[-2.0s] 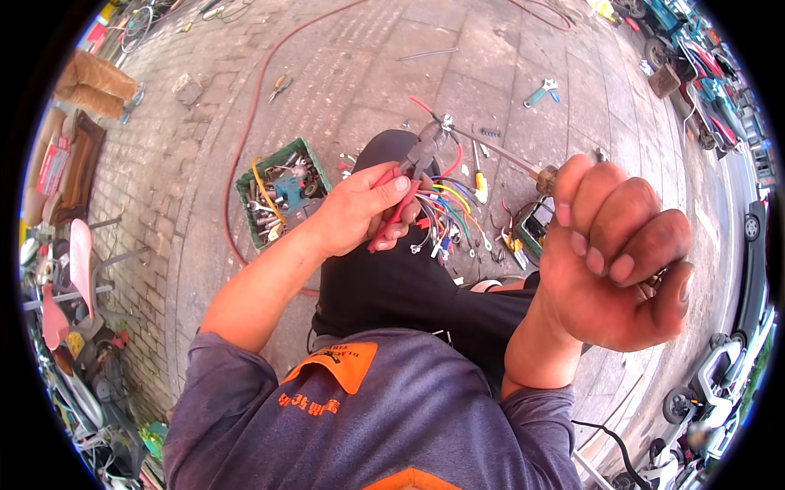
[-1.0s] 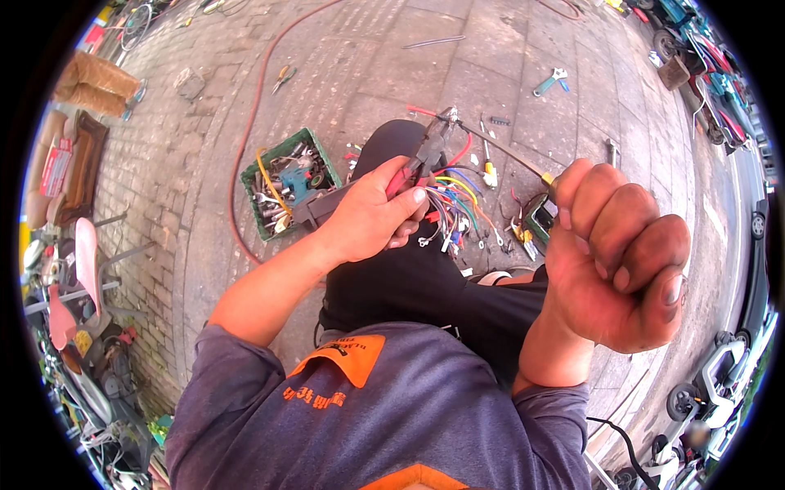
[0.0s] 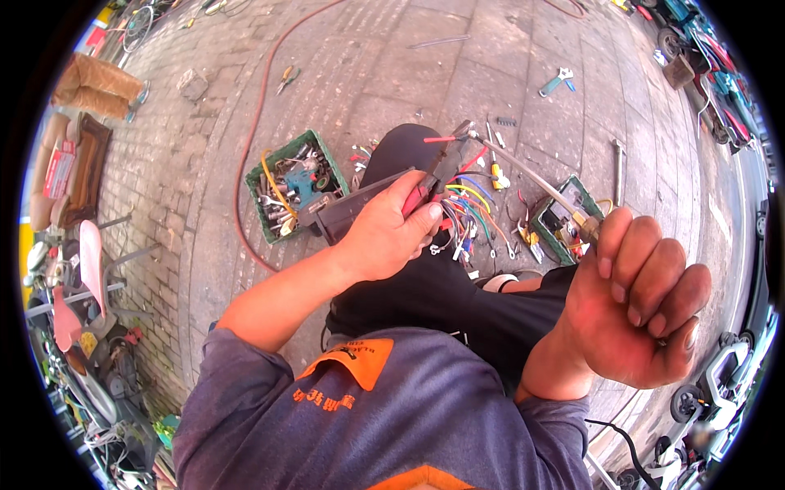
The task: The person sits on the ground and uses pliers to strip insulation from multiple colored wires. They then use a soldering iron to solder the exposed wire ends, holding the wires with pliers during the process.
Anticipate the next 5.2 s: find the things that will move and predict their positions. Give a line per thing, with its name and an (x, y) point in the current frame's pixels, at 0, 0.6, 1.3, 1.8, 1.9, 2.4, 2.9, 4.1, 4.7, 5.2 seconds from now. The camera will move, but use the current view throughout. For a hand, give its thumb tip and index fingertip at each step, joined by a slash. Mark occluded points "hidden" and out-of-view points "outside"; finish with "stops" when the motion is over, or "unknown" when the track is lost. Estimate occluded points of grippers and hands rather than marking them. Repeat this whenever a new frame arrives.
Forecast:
red-handled pliers: (434, 179) (436, 183) (448, 183) (470, 189) (471, 189) (455, 181) (448, 177) stops
large brown-handled screwdriver: (587, 227) (589, 222) (519, 176) (539, 188) (540, 188) (550, 185) (621, 237) (606, 229) stops
black controller box with multicolored wire bundle: (460, 208) (463, 202) (465, 212) (385, 208) (384, 210) (469, 225) (473, 224) stops
left hand: (441, 209)/(441, 198) (437, 215)/(440, 195) (442, 212)/(448, 184) (460, 224)/(462, 180) (463, 229)/(466, 185) (452, 223)/(464, 200) (453, 206)/(465, 197) stops
right hand: (695, 338)/(659, 329) (686, 321)/(655, 313) (486, 151)/(496, 142) (502, 151)/(505, 151) (501, 153)/(507, 151) (524, 151)/(524, 156) (714, 337)/(686, 334) (696, 329)/(663, 326) (693, 338)/(658, 330) (702, 314)/(671, 302)

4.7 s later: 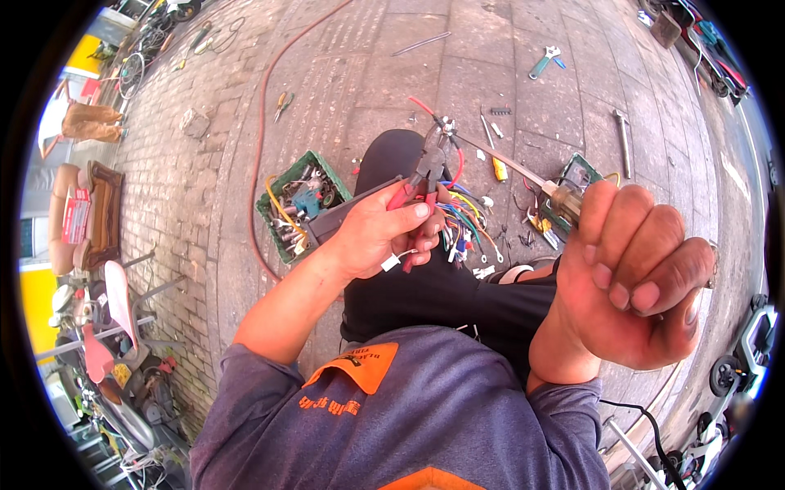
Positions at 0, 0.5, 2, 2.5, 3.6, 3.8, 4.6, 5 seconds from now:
large brown-handled screwdriver: (562, 200) (563, 195) (581, 167) (571, 143) (591, 144) (586, 149) (582, 148) (585, 108)
right hand: (695, 319)/(648, 311) (707, 284)/(662, 274) (635, 199)/(648, 167) (636, 163)/(666, 126) (535, 139)/(554, 116) (525, 134)/(541, 113) (522, 125)/(535, 109) (537, 90)/(538, 85)

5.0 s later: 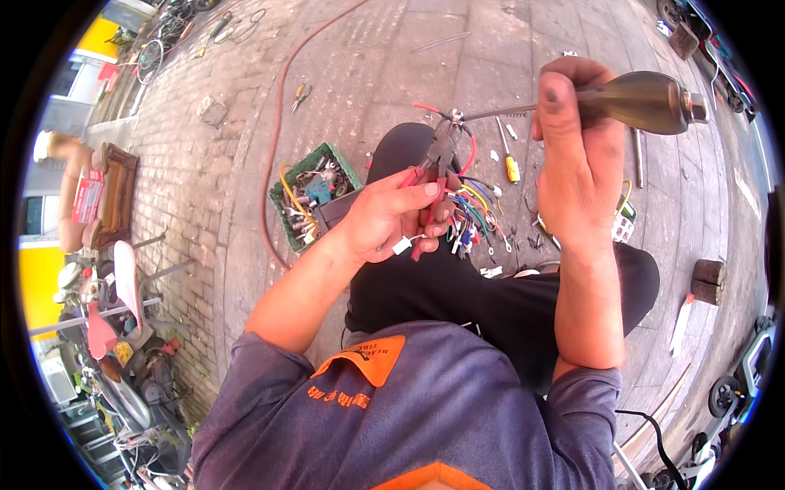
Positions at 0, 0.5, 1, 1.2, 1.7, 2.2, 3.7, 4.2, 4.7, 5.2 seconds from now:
large brown-handled screwdriver: (589, 100) (568, 103) (563, 107) (565, 109) (568, 108) (593, 148) (592, 164) (596, 152) (596, 142) (594, 155)
left hand: (433, 181)/(454, 183) (427, 177)/(448, 179) (425, 177)/(448, 180) (428, 178)/(450, 180) (427, 176)/(450, 178) (445, 190)/(457, 187) (450, 187)/(461, 187) stops
right hand: (540, 81)/(544, 78) (539, 100)/(550, 70) (538, 109)/(564, 68) (536, 118)/(571, 86) (605, 105)/(632, 68) (645, 166)/(662, 146) (631, 195)/(655, 174) (649, 172)/(657, 153) (653, 161)/(683, 123) (668, 175)/(671, 127)

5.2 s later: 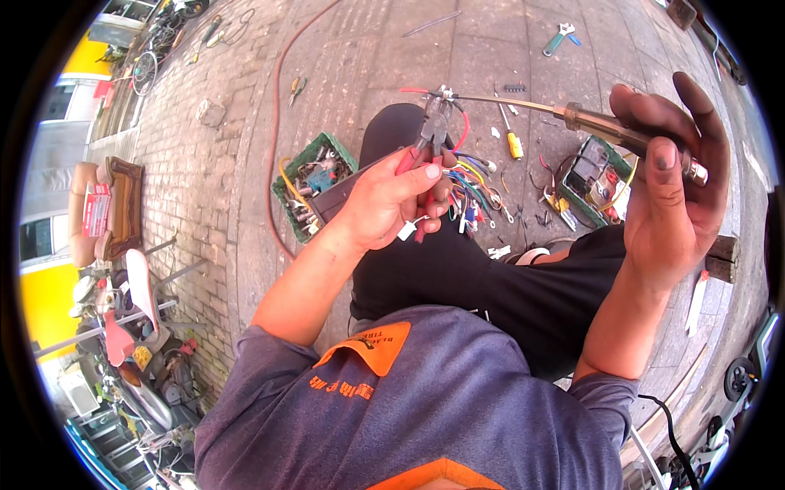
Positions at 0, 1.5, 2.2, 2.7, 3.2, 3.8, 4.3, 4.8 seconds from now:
red-handled pliers: (430, 138) (426, 144) (440, 149) (444, 159) (439, 157) stops
large brown-handled screwdriver: (583, 119) (616, 114) (529, 120) (582, 173) (580, 162) (574, 168) (569, 180) (570, 194)
black controller box with multicolored wire bundle: (464, 180) (470, 188) (472, 191) (483, 199) (477, 194) stops
left hand: (434, 163)/(453, 163) (427, 168)/(439, 163) (445, 179)/(455, 174) (450, 187)/(453, 176) (445, 185)/(449, 173) (447, 187)/(450, 176) (444, 185)/(447, 176) (441, 183)/(446, 173)
right hand: (669, 136)/(667, 83) (636, 113)/(660, 103) (500, 109)/(513, 111) (478, 123)/(497, 122) (472, 128)/(489, 124) (473, 125)/(487, 117) (473, 125)/(488, 117) (480, 126)/(496, 115)

